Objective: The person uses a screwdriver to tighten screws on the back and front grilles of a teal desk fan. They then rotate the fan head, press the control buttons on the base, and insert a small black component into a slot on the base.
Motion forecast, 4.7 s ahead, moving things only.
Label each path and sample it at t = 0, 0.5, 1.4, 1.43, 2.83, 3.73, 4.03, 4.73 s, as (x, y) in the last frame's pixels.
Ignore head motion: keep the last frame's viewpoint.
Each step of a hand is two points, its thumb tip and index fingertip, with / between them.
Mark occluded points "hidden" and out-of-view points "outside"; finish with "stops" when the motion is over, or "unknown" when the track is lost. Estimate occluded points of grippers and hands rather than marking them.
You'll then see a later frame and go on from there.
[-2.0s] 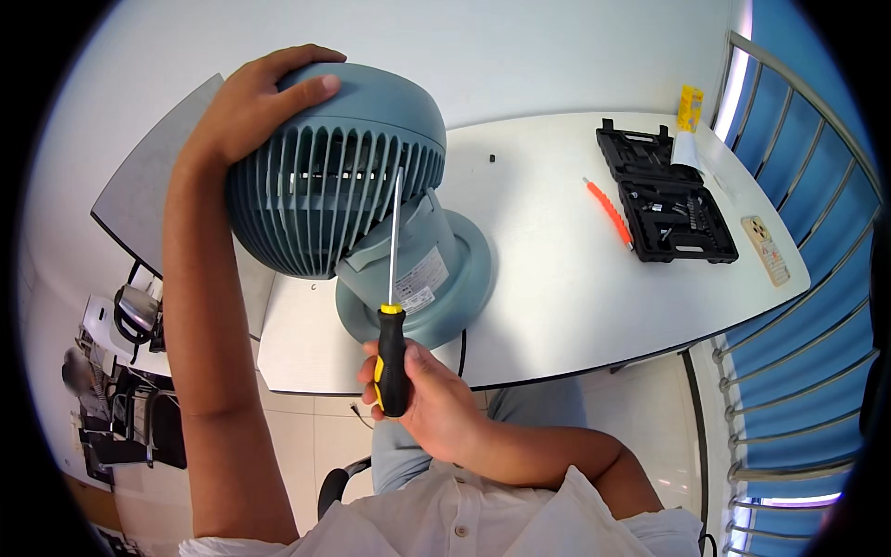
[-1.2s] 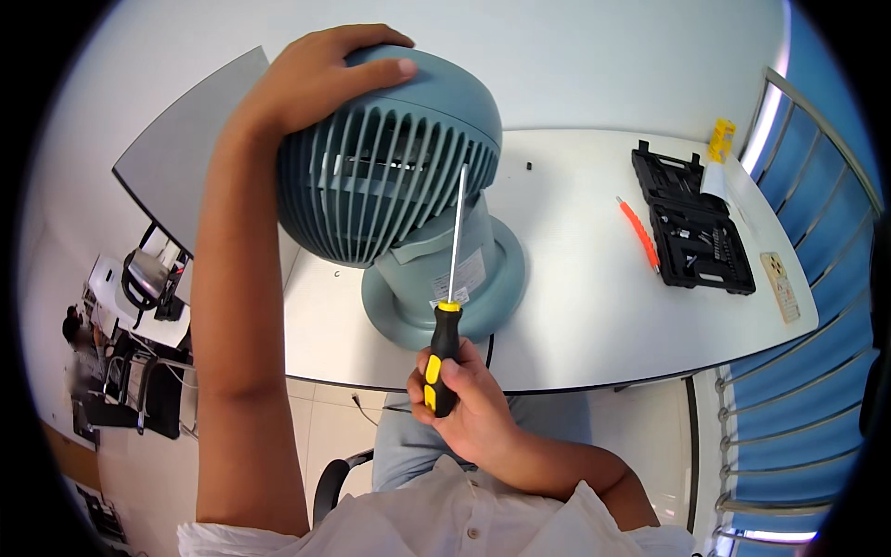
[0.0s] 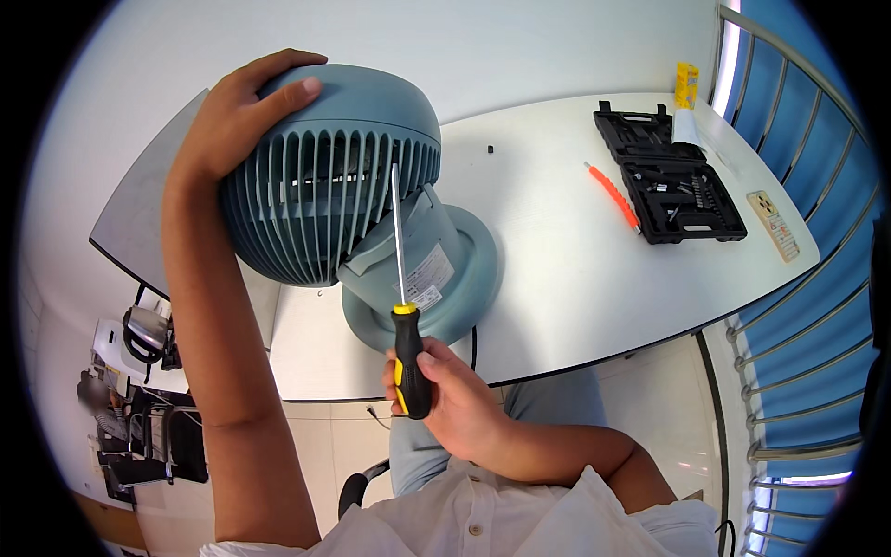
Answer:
right hand: (423, 348)/(393, 351) (413, 363)/(409, 357) (427, 348)/(409, 344) (424, 350)/(410, 346) (428, 350)/(404, 353) (444, 348)/(416, 347) (435, 347)/(412, 347) (445, 343)/(407, 353)

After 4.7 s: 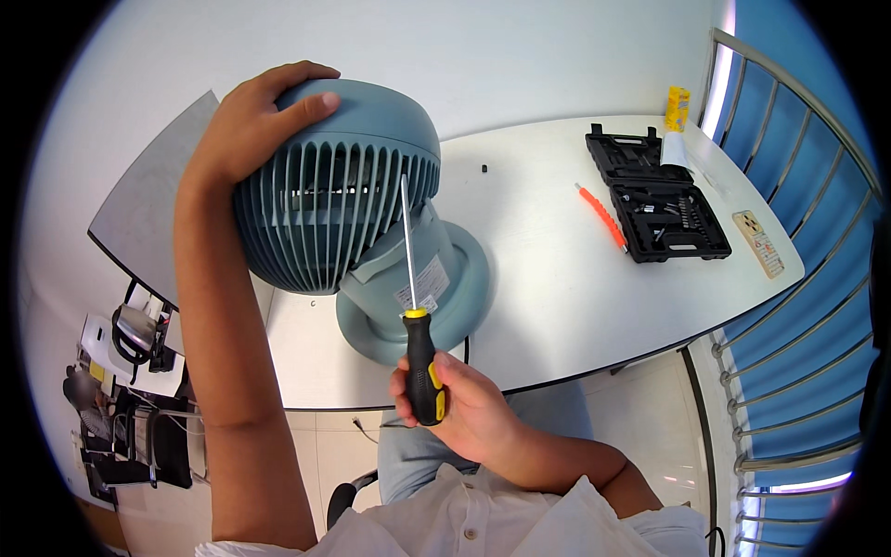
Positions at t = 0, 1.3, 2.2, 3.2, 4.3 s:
right hand: (441, 352)/(404, 362) (430, 352)/(407, 364) (430, 352)/(403, 355) (420, 352)/(398, 357) (438, 356)/(406, 359)

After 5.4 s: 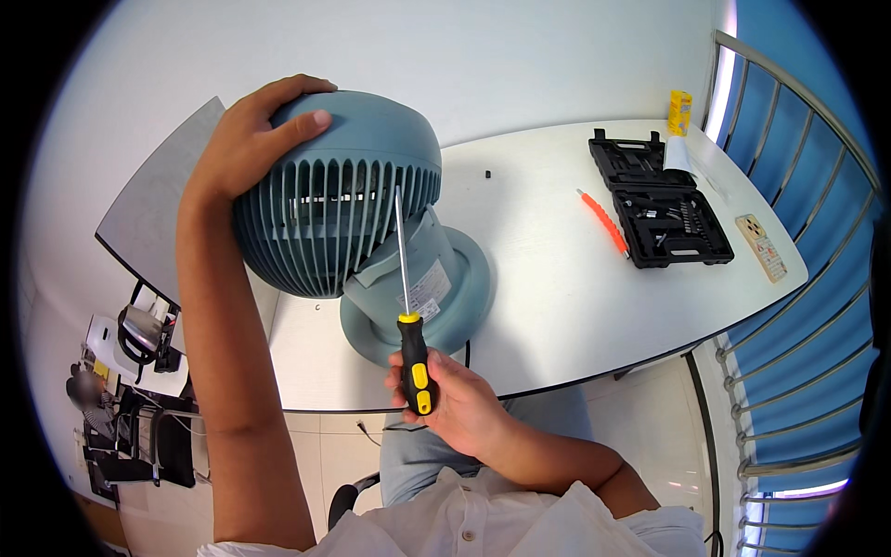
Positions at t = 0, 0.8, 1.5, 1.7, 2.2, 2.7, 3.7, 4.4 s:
right hand: (430, 355)/(398, 355) (427, 364)/(416, 358) (416, 379)/(402, 358) (413, 375)/(403, 356) stops

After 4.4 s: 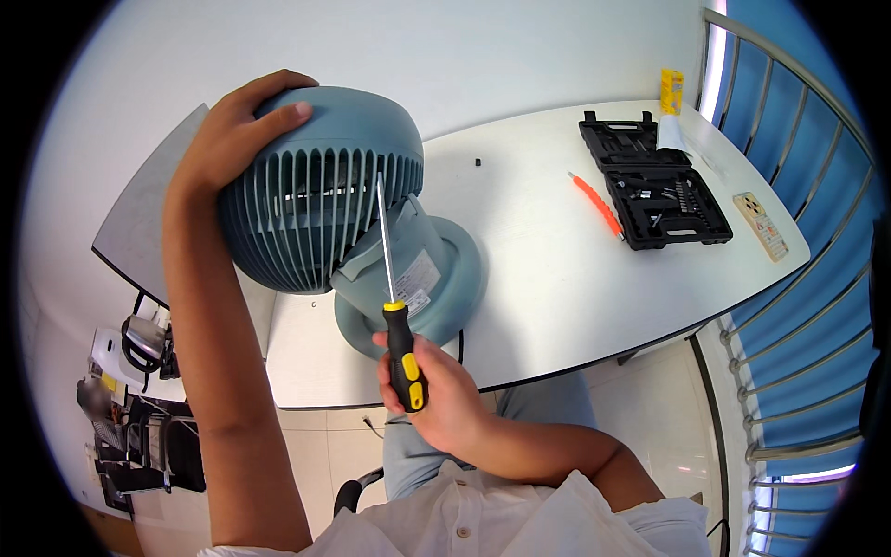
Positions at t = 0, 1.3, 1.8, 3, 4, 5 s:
teal desk fan: (352, 214) (344, 219) (330, 213) (344, 206) stops
black and yellow screwdriver: (395, 309) (439, 337) (523, 126) (537, 137) (420, 374) (427, 396)
small silver screw: hidden hidden hidden hidden (256, 342) (242, 372)
left hand: (304, 112)/(307, 93) (291, 126)/(305, 91) (219, 172)/(204, 159) (288, 288)/(290, 282) (249, 345)/(261, 343) (238, 377)/(247, 375)
right hand: (419, 333)/(383, 337) (456, 367)/(434, 363) (501, 168)/(493, 148) (517, 158)/(520, 152) (423, 393)/(429, 375) (430, 419)/(439, 396)

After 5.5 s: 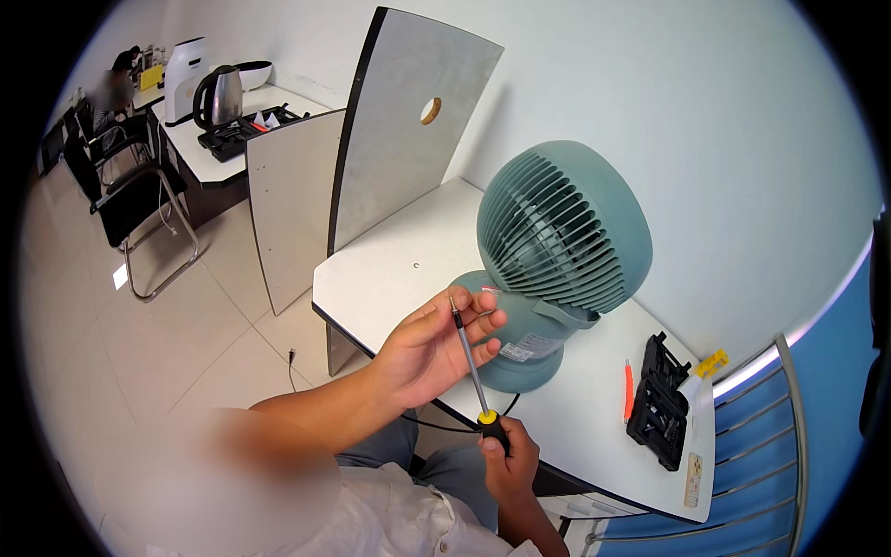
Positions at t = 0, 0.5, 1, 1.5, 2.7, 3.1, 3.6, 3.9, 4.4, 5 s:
teal desk fan: (554, 259) (554, 259) (554, 259) (554, 259) (554, 259) (554, 259) (549, 252) (542, 244) (544, 247) (536, 244)
black and yellow screwdriver: (487, 418) (490, 423) (491, 424) (487, 431) (515, 434) (666, 326) (655, 291) (658, 291) (626, 301) (615, 308)
small silver screw: (452, 302) (462, 310) (466, 309) (462, 306) hidden (735, 239) (735, 212) (740, 213) (693, 241) (672, 263)
left hand: (441, 300)/(453, 311) (453, 310)/(467, 316) (456, 308)/(469, 314) (455, 307)/(467, 314) (453, 302)/(491, 305) (544, 244)/(506, 176) (551, 168)/(549, 136) (555, 128)/(542, 114) (622, 160)/(574, 129) (633, 232)/(632, 178)
right hand: (481, 438)/(488, 424) (486, 440)/(490, 430) (490, 442)/(489, 433) (503, 443)/(475, 440) (533, 453)/(502, 437) (639, 336)/(644, 324) (630, 297)/(637, 289) (631, 300)/(635, 289) (610, 306)/(609, 297) (601, 311)/(599, 304)

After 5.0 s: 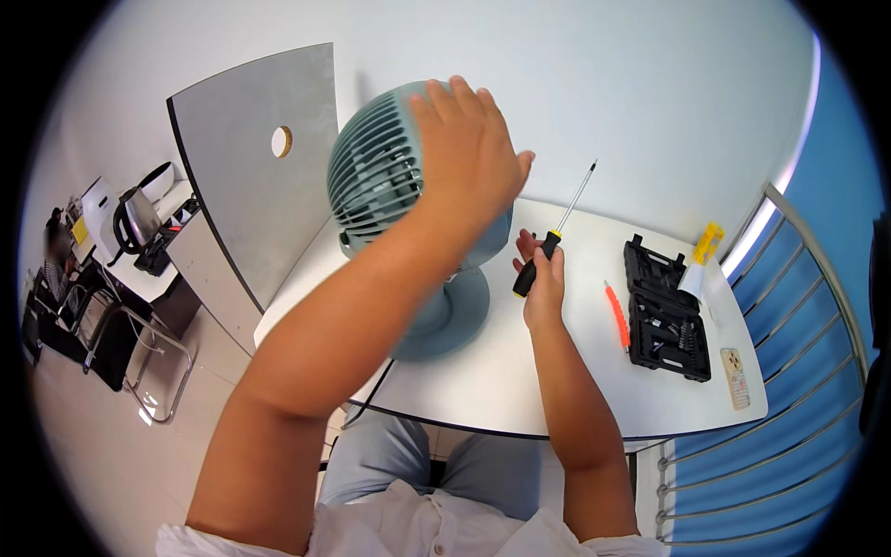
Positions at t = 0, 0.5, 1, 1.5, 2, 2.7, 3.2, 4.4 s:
teal desk fan: (418, 216) (419, 205) (422, 217) (438, 229) (441, 236) (437, 235) (441, 238) (401, 208)
black and yellow screwdriver: (554, 237) (569, 241) (564, 241) (567, 243) (560, 241) (533, 246) (537, 247) (532, 290)
small silver screw: (596, 160) (615, 178) (608, 173) (611, 175) (606, 170) (574, 171) (576, 181) (499, 142)
left hand: (513, 149)/(477, 93) (554, 219)/(561, 156) (496, 116)/(454, 84) (497, 169)/(502, 105) (466, 229)/(493, 140) (510, 150)/(475, 93) (518, 148)/(487, 105) (390, 125)/(407, 88)
right hand: (538, 247)/(535, 241) (554, 249)/(552, 246) (550, 250)/(547, 245) (554, 251)/(550, 249) (545, 249)/(542, 246) (520, 258)/(514, 253) (528, 259)/(520, 250) (521, 325)/(523, 296)

